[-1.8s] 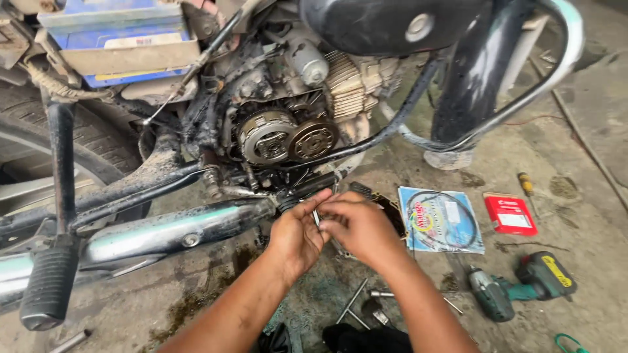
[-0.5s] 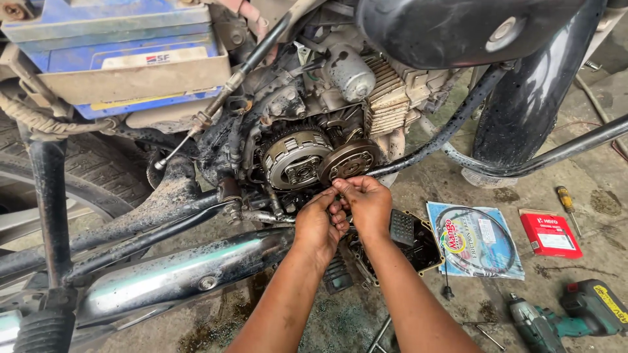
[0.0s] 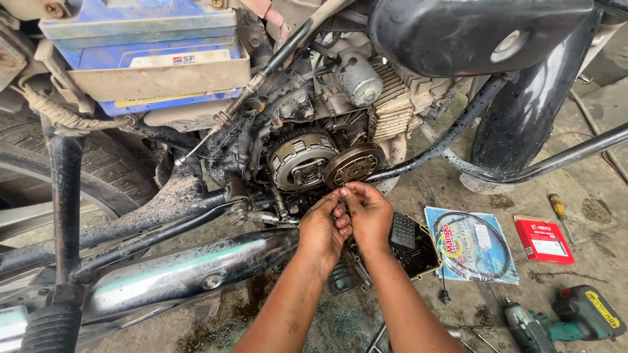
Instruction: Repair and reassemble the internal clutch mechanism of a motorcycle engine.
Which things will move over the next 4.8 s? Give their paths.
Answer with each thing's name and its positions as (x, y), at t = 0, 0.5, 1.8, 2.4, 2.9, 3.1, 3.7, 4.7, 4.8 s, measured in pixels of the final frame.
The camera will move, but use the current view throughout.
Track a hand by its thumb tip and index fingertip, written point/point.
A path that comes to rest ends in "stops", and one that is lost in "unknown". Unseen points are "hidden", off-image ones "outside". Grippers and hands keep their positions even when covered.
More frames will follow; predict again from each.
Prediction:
small metal screw: hidden hidden hidden (331, 217) (372, 172) (370, 172) (375, 170) hidden hidden
left hand: (335, 195)/(346, 190) (333, 196)/(343, 191) (320, 194)/(327, 191) (322, 199)/(323, 182) (324, 199)/(324, 182) (326, 198)/(325, 181) (328, 197)/(327, 179) (321, 197)/(319, 181) (318, 193)/(318, 179)
right hand: (345, 190)/(347, 187) (347, 188)/(352, 187) (344, 187)/(345, 188) (339, 221)/(336, 210) (371, 180)/(372, 175) (370, 178)/(374, 174) (374, 175)/(378, 171) (365, 172)/(361, 180) (365, 166)/(358, 175)

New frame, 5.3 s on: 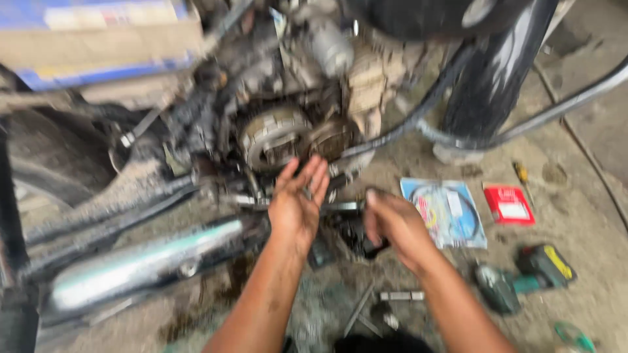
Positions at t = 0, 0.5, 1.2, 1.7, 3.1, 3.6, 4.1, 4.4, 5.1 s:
steel T-handle driver: (372, 328) (372, 328) (372, 328) (497, 247) (470, 254) (392, 238) (385, 229) (378, 225) (376, 228)
small metal screw: (306, 194) (313, 193) hidden hidden (350, 151) hidden hidden hidden hidden
dark cloth rag: (373, 345) outside hidden hidden hidden hidden hidden hidden hidden
left hand: (302, 177)/(296, 160) (311, 177)/(300, 163) (358, 191)/(355, 178) (411, 196)/(407, 171) (350, 149)/(352, 138) (323, 142)/(332, 134) (320, 143)/(334, 131) (322, 141)/(332, 130) (327, 142)/(334, 131)
right hand: (374, 205)/(374, 225) outside (362, 315)/(364, 314) (495, 251)/(486, 256) unknown

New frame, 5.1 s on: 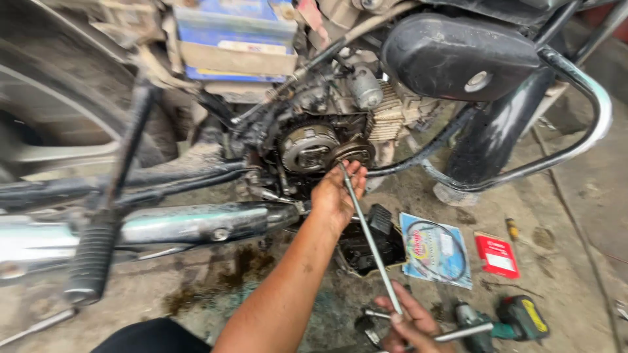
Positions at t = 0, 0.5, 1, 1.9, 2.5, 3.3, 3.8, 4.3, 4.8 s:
steel T-handle driver: (374, 250) (372, 245) (377, 253) (383, 255) (384, 258) (379, 255) (396, 280) (414, 259) (415, 258)
left hand: (340, 173)/(348, 164) (358, 212)/(372, 231) (357, 206)/(370, 219) (357, 204)/(369, 211) (362, 204)/(373, 210) (346, 147)/(367, 161) (353, 167)/(369, 181) (373, 181)/(384, 176) (376, 182)/(385, 173)
right hand: (394, 318)/(396, 285) (440, 307)/(439, 301) unknown

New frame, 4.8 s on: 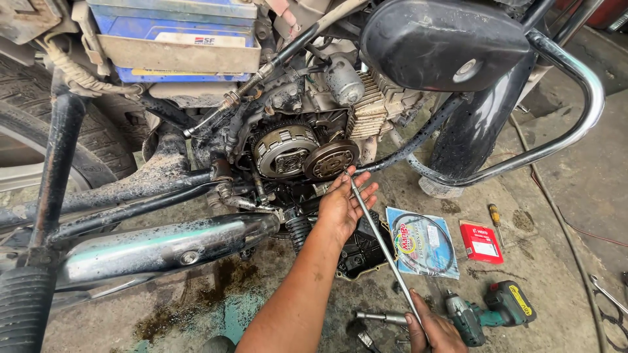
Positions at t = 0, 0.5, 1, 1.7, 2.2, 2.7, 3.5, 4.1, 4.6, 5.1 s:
steel T-handle driver: (387, 253) (390, 257) (391, 253) (389, 247) (388, 247) (384, 242) (375, 260) (366, 268) (357, 249) (373, 251)
left hand: (344, 178)/(353, 168) (361, 218)/(386, 237) (360, 205)/(381, 214) (353, 197)/(369, 200) (351, 197)/(367, 197) (351, 200)/(366, 200) (311, 164)/(323, 168) (314, 152)/(334, 165) (321, 163)/(338, 159) (325, 155)/(343, 152)
right hand: (409, 313)/(414, 291) (436, 301)/(419, 299) (463, 334)/(434, 343) (442, 329)/(449, 330) (434, 345)/(447, 323) (418, 307)/(411, 291) (406, 311)/(388, 305) unknown

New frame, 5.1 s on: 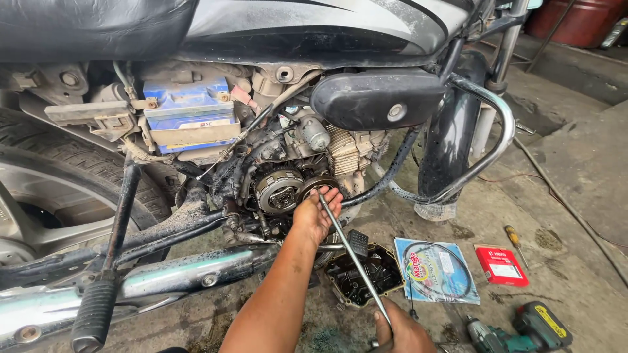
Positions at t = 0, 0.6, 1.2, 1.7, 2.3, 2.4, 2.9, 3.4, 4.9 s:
steel T-handle driver: (358, 265) (353, 250) (355, 255) (347, 274) (345, 271) (349, 270) (349, 269) (347, 265) (346, 264)
left hand: (313, 192)/(328, 188) (293, 175)/(320, 198) (291, 185)/(313, 203) (304, 214)/(309, 210) (310, 216)/(316, 208) (311, 215)/(314, 206) (310, 214)/(311, 207) (311, 210)/(312, 205) (314, 206)/(315, 203)
right hand: (378, 316)/(380, 297) (393, 302)/(380, 272) (380, 300)/(385, 286) (366, 320)/(373, 304) (364, 310)/(370, 300) (376, 306)/(372, 307) (394, 337)/(382, 351) (398, 324)/(380, 335) (384, 316)/(377, 322)

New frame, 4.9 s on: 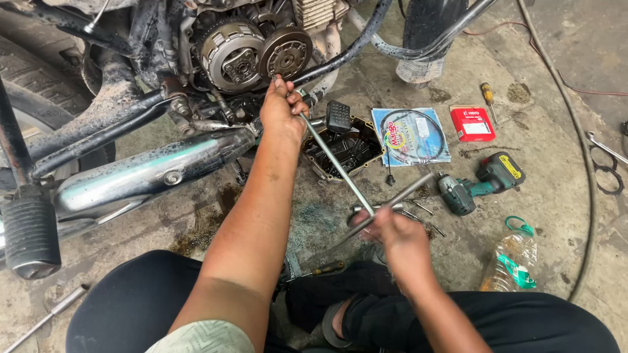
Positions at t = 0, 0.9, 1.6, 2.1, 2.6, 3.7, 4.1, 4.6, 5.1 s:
steel T-handle driver: (329, 154) (327, 151) (330, 154) (318, 154) (316, 153) (331, 159) (324, 158) (355, 147) (351, 133)
left hand: (279, 80)/(280, 75) (275, 83)/(280, 77) (276, 87)/(282, 81) (257, 35)/(295, 56) (246, 40)/(294, 56) (253, 61)/(298, 65) (260, 54)/(290, 95) (299, 57)/(308, 46) (299, 49)/(308, 38)
right hand: (381, 212)/(369, 216) (376, 214)/(359, 228) (351, 219)/(368, 194) (355, 214)/(352, 209) unknown

